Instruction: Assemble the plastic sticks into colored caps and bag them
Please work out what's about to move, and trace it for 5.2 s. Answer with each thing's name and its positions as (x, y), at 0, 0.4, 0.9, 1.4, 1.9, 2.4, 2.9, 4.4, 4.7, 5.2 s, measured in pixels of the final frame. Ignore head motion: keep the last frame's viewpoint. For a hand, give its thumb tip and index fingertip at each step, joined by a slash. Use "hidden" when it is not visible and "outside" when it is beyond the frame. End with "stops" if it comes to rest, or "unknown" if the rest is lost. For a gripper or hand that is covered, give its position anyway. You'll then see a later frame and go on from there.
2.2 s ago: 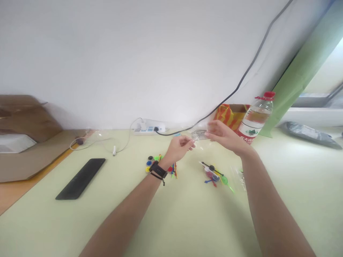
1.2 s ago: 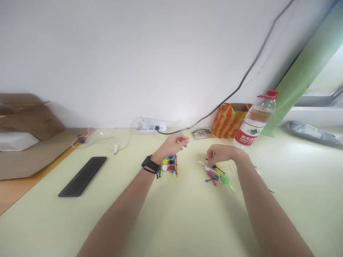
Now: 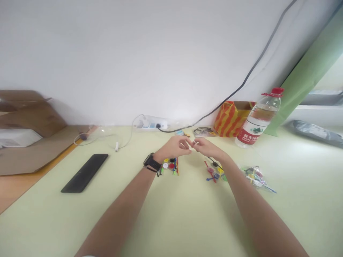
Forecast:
white cap: (191, 146) (185, 155) (184, 156) hidden hidden hidden (184, 156) stops
white plastic stick: (192, 148) (197, 159) stops
black cap: (215, 164) (215, 164) (216, 162) (195, 147) (190, 158) stops
black plastic stick: (215, 164) (215, 164) (217, 162) (196, 148) (205, 156) stops
red cap: (210, 171) (210, 171) (210, 171) (210, 171) (210, 171) (206, 165) (202, 161) (190, 142) (189, 146) (185, 167)
red plastic stick: (210, 171) (210, 171) (210, 171) (210, 171) (210, 171) (206, 164) (204, 165) (189, 145) (194, 143) (203, 156)
left hand: (192, 152)/(193, 150) (188, 160)/(188, 159) (190, 151)/(189, 151) (199, 149)/(198, 148) (192, 162)/(192, 162) (191, 154)/(191, 153) (192, 151)/(190, 153) (193, 146)/(191, 145) (193, 159)/(188, 157) (185, 170)/(187, 164)
right hand: (194, 148)/(193, 150) (213, 160)/(212, 156) (217, 163)/(217, 161) (197, 147)/(196, 146) (206, 156)/(206, 152) (213, 171)/(213, 169) (201, 164)/(211, 165) (191, 146)/(192, 144) (197, 148)/(193, 148) (213, 160)/(213, 159)

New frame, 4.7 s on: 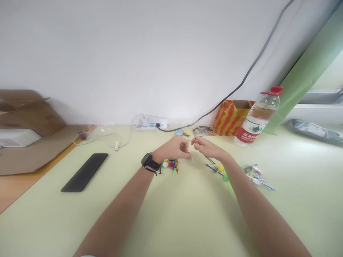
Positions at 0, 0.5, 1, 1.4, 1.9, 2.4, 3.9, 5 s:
red cap: (189, 145) (184, 166) (183, 161) stops
red plastic stick: (193, 142) (202, 155) stops
blue cap: (215, 169) (215, 169) (212, 163) (195, 141) (192, 144) (189, 163) hidden hidden
blue plastic stick: (214, 169) (214, 169) (211, 163) (197, 146) (194, 143) (195, 154) hidden hidden
yellow cap: (220, 168) (220, 168) (220, 168) (220, 168) (220, 168) (220, 168) (192, 160) hidden
yellow plastic stick: hidden (221, 169) (221, 169) (221, 169) (221, 169) (221, 169) (199, 151) (195, 161)
green cap: (225, 178) (225, 178) (225, 178) (225, 178) (225, 178) (225, 178) (225, 178) (192, 147)
green plastic stick: (229, 184) (229, 184) (229, 184) (229, 184) (229, 184) (229, 184) (229, 184) (192, 146)
left hand: (192, 158)/(187, 156) (185, 169)/(186, 162) (187, 160)/(186, 154) (198, 151)/(198, 143) (193, 147)/(196, 145) (190, 167)/(192, 166) (197, 166)/(198, 163) (194, 156)/(197, 151)
right hand: (196, 147)/(192, 147) (212, 158)/(212, 158) (214, 165)/(215, 162) (191, 147)/(199, 145) (196, 145)/(195, 144) (195, 152)/(193, 147) (198, 151)/(195, 148) (187, 151)/(194, 151)

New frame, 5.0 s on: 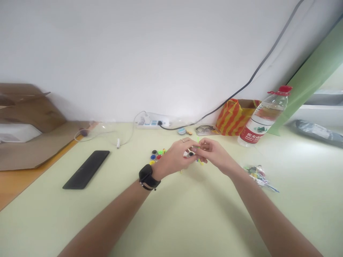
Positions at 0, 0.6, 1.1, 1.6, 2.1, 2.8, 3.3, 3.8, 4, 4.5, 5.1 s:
black plastic stick: (214, 147) (214, 147) (214, 147) (214, 147) (213, 149) (198, 157) hidden hidden hidden (203, 161) (199, 161)
red plastic stick: (207, 155) (207, 155) (207, 155) (207, 155) (207, 155) hidden hidden hidden hidden (201, 161) (197, 161)
blue plastic stick: hidden hidden (196, 152) (196, 152) (196, 152) (196, 152) (195, 152) (196, 151) (196, 153) (197, 160) (193, 159)
green cap: (198, 147) (195, 155) (196, 162) (192, 169) (192, 167) stops
green plastic stick: (200, 146) (198, 153) (200, 147) (196, 155) (199, 162) (199, 162) (201, 167) (200, 165) (200, 165) (200, 164) (195, 165)
left hand: (200, 156)/(203, 151) (195, 159)/(198, 157) (194, 167)/(194, 167) (192, 166)/(197, 160) (193, 163)/(197, 162) (194, 164)/(196, 164) (200, 171)/(200, 164) (204, 176)/(201, 175) (204, 176)/(202, 174) (192, 164)/(195, 155) (187, 163)/(185, 162)
right hand: (192, 151)/(199, 151) (201, 158)/(197, 156) (201, 151)/(197, 149) (197, 157)/(194, 157) (214, 152)/(210, 154) (197, 158)/(192, 158) (199, 158)/(195, 157) (199, 155)/(193, 153) (200, 154)/(195, 155) (200, 157)/(197, 155) (194, 160)/(190, 159)

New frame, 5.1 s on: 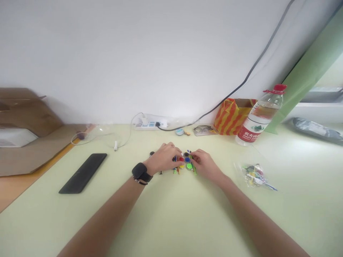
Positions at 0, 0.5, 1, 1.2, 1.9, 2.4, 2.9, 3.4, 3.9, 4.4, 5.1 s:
clear plastic bag: (253, 175) (253, 175) (233, 159) (227, 154) (217, 140) (219, 136) (226, 129) (188, 118) (188, 118) (188, 118) hidden
red cap: hidden hidden hidden hidden (221, 143) (217, 151) (207, 149) (206, 148) (206, 142) (200, 138) (203, 146)
red plastic stick: hidden hidden hidden hidden (221, 146) (220, 154) (216, 153) (213, 152) (211, 144) (203, 138) (211, 147)
black cap: hidden hidden hidden hidden (214, 143) (213, 148) (213, 166) (213, 166) (213, 166) (213, 166) hidden
black plastic stick: hidden hidden hidden hidden (214, 144) (214, 151) (214, 167) stops
left hand: (185, 163)/(183, 163) (182, 153)/(183, 146) (174, 144)/(174, 142) (182, 144)/(182, 143) (219, 151)/(220, 135) (218, 154)/(214, 145) (213, 155)/(212, 148) (211, 152)/(211, 153) (205, 139)/(205, 139) (202, 137)/(199, 134) (205, 145)/(203, 144)
right hand: (192, 160)/(189, 159) (225, 151)/(226, 151) unknown

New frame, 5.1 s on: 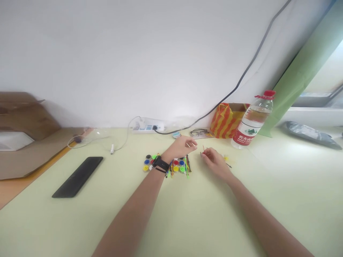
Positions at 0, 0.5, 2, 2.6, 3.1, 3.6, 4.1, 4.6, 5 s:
red cap: (197, 149) (199, 155) hidden hidden (193, 158) hidden hidden hidden hidden
red plastic stick: (204, 151) (200, 156) (206, 164) stops
black cap: hidden hidden (205, 153) (202, 164) (198, 161) (198, 159) hidden hidden hidden
black plastic stick: (227, 164) (227, 164) (206, 155) (210, 163) stops
green cap: (207, 159) (207, 159) (207, 159) (207, 159) (207, 159) (218, 150) (210, 149) (206, 151) (205, 153)
green plastic stick: (209, 161) (209, 161) (209, 161) (209, 161) (209, 161) (219, 150) (209, 151) (208, 150) (207, 152)
left hand: (199, 149)/(198, 147) (202, 158)/(202, 156) (207, 157)/(208, 155) (202, 167)/(204, 165) (195, 164)/(197, 160) (200, 160)/(200, 155) (211, 150)/(214, 146) (208, 154)/(213, 152) (207, 157)/(208, 155)
right hand: (201, 154)/(203, 156) (202, 157)/(202, 157) (209, 156)/(208, 155) (217, 157)/(213, 153) (220, 155)/(218, 153) (221, 147)/(220, 148) (210, 149)/(208, 151) (209, 150)/(210, 155) (208, 155)/(209, 156)

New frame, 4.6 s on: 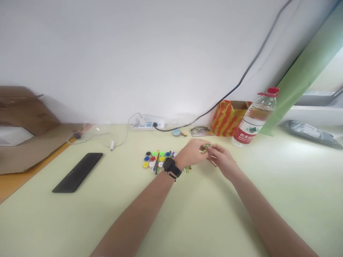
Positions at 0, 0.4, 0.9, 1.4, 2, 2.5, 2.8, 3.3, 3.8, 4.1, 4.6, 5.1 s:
green cap: (206, 148) (206, 150) (201, 168) (194, 164) hidden hidden hidden hidden hidden hidden hidden hidden
green plastic stick: (209, 147) (207, 150) (205, 157) (205, 163) stops
white cap: hidden hidden hidden hidden (225, 152) (229, 144) (213, 145) (210, 146) (209, 148) (207, 150) (204, 167) hidden
white plastic stick: hidden hidden hidden hidden (225, 152) (226, 140) (213, 145) (212, 148) (209, 149) (211, 150) (211, 157) (208, 161)
left hand: (208, 151)/(213, 150) (207, 154)/(208, 152) (202, 172)/(203, 170) (198, 164)/(194, 157) (197, 162)/(201, 154) (198, 162)/(202, 158) (209, 151)/(212, 143) (211, 148)/(212, 146) (210, 154)/(209, 154) (207, 158)/(206, 156) (205, 167)/(207, 167) (202, 164)/(203, 158)
right hand: (209, 147)/(210, 152) (208, 153)/(209, 153) (207, 157)/(203, 150) (221, 152)/(223, 149) (228, 154)/(225, 151) (230, 143)/(229, 142) (216, 146)/(216, 142) (212, 147)/(209, 147) (209, 153)/(208, 152) (209, 155)/(210, 154) (216, 153)/(213, 151) (230, 155)/(228, 154)

